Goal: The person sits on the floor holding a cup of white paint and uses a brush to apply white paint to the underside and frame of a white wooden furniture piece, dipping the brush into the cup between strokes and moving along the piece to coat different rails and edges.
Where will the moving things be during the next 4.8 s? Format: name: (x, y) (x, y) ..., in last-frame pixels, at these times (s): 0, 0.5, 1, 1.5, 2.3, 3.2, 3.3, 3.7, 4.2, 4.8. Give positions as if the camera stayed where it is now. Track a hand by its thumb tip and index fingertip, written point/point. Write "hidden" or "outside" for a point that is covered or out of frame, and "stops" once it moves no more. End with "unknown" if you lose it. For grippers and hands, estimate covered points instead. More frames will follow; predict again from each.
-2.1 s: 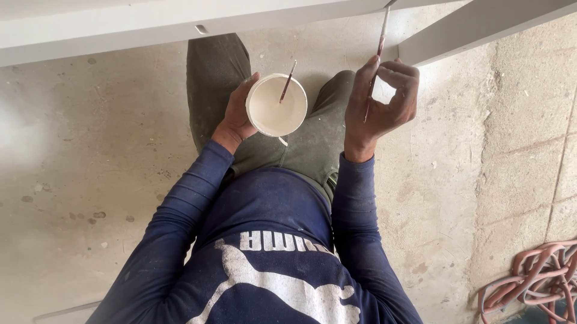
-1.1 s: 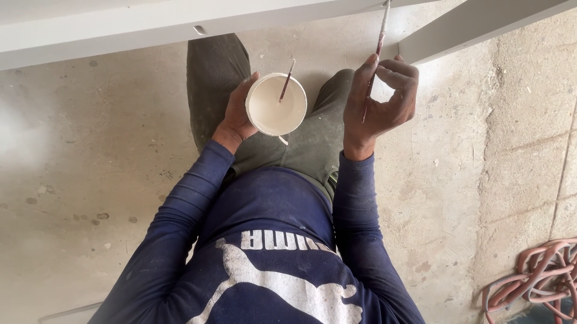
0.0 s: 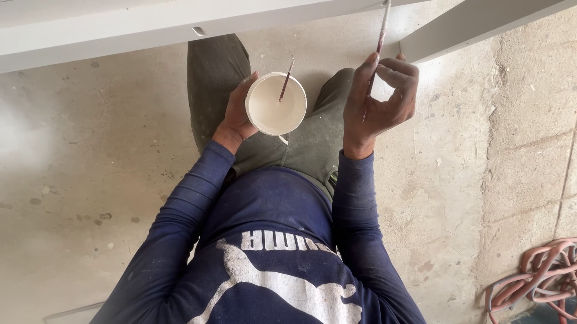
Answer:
red-handled paintbrush: (376, 59) (377, 60) (369, 103) (323, 130) (307, 137) (349, 125) (368, 114) (403, 69) (397, 56) (402, 57)
thin dark red paintbrush: (286, 79) (286, 79) (286, 80) (288, 80) (288, 82) (284, 85) (288, 84) (294, 86) stops
left hand: (252, 75)/(262, 80) (251, 75)/(263, 80) (252, 75)/(268, 80) (254, 75)/(273, 81) (254, 76)/(273, 81) (264, 72)/(298, 84) (269, 72)/(303, 86) (277, 74)/(307, 88) stops
right hand: (376, 56)/(377, 73) (375, 58)/(376, 73) (373, 105)/(376, 115) (324, 130)/(327, 132) (307, 142)/(312, 140) (358, 128)/(355, 128) (379, 120)/(374, 120) (406, 79)/(405, 76) (395, 63)/(401, 58) (399, 59)/(407, 58)

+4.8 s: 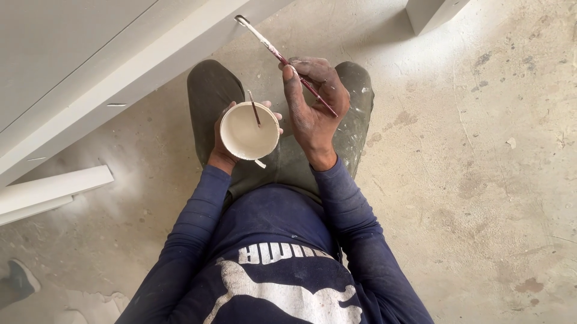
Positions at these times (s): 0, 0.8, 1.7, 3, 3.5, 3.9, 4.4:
red-handled paintbrush: (288, 67) (286, 66) (281, 70) (278, 73) stops
right hand: (287, 71)/(295, 66) (282, 69)/(290, 65) (274, 69)/(283, 68) (274, 71)/(280, 69) (270, 72)/(281, 68) (269, 72)/(278, 68) (271, 74)/(279, 74)

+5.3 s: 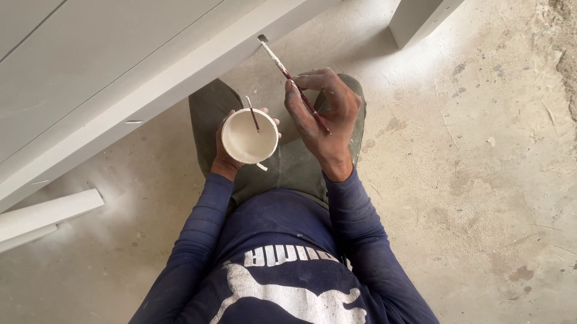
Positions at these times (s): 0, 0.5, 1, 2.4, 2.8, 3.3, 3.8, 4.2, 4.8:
white plastic paint cup: (250, 136) (250, 136) (249, 136) (248, 136) (248, 142) (239, 138) (246, 160) (281, 188) (321, 141)
red-handled paintbrush: (296, 87) (296, 88) (292, 89) (356, 113) (366, 142) (359, 170) (448, 237) (480, 133) (508, 40)
thin dark red paintbrush: (252, 113) (252, 114) (252, 115) (251, 115) (251, 119) (240, 114) (254, 140) (307, 176) (340, 120)
left hand: (231, 112)/(265, 112) (231, 112)/(265, 111) (231, 112)/(265, 112) (229, 112)/(262, 111) (226, 117)/(261, 116) (234, 132)/(238, 122) (245, 168)/(249, 142) (249, 138)/(306, 158) (294, 102)/(342, 119)
right hand: (291, 85)/(298, 85) (289, 86)/(297, 85) (285, 88)/(292, 87) (357, 110)/(361, 111) (370, 138)/(365, 136) (357, 176)/(363, 168) (451, 245)/(458, 228) unknown

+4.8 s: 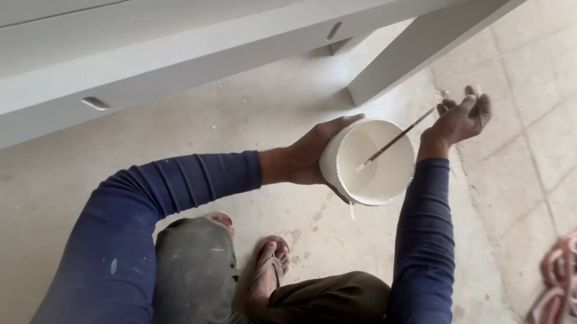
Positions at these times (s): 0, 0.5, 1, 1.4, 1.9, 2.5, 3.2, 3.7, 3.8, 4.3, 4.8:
white plastic paint cup: (369, 162) (369, 168) outside hidden hidden outside outside outside outside (460, 95) (427, 117)
red-handled paintbrush: (460, 104) (445, 139) outside outside outside hidden hidden outside outside (501, 66) (484, 61)
thin dark red paintbrush: (397, 139) (392, 151) outside hidden hidden outside outside outside outside (457, 73) (427, 102)
left hand: (356, 114)/(380, 143) (368, 170)/(377, 132) outside unknown
right hand: (475, 97)/(489, 92) (446, 136)/(450, 135) outside outside outside unknown

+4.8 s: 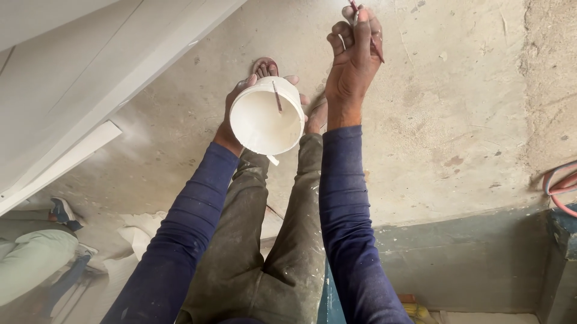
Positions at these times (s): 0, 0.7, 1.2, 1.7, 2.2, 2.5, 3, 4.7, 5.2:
red-handled paintbrush: (365, 24) (367, 23) (360, 25) (379, 19) (389, 22) (389, 23) (370, 29) (378, 34) (387, 28)
thin dark red paintbrush: (277, 97) (273, 98) (273, 96) (274, 94) (275, 92) (276, 92) (275, 89) (271, 87) (275, 84)
left hand: (248, 75)/(294, 79) (245, 77)/(289, 82) (247, 75)/(270, 83) (247, 75)/(266, 83) (245, 72)/(293, 78) (248, 70)/(292, 75) (250, 68)/(284, 76) (244, 67)/(288, 72) (248, 63)/(292, 70)
right hand: (363, 22)/(358, 12) (348, 8)/outside (343, 6)/outside outside/(343, 7) (363, 0)/(345, 7) (362, 1)/(347, 6) (347, 11)/(341, 9) (356, 13)/(351, 8) (360, 8)/(355, 3)

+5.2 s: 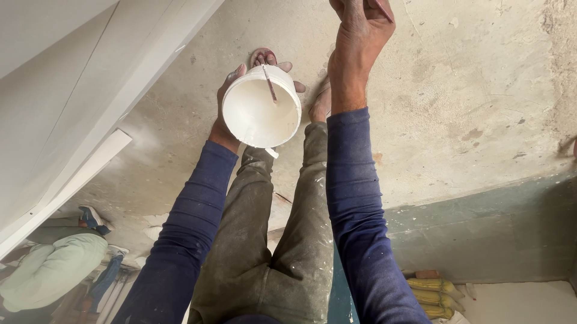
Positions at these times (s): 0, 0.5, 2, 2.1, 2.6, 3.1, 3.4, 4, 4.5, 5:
white plastic paint cup: (261, 107) (265, 108) (321, 323) outside outside outside outside outside outside outside
red-handled paintbrush: (383, 10) (386, 22) outside outside outside hidden outside outside outside outside
thin dark red paintbrush: (270, 84) (273, 86) (352, 306) outside outside outside outside outside outside outside
left hand: (237, 66)/(286, 65) (242, 68)/(289, 66) (281, 292)/(340, 289) (263, 309)/(311, 322) outside outside outside outside outside outside
right hand: outside (361, 5)/(355, 3) outside outside outside unknown

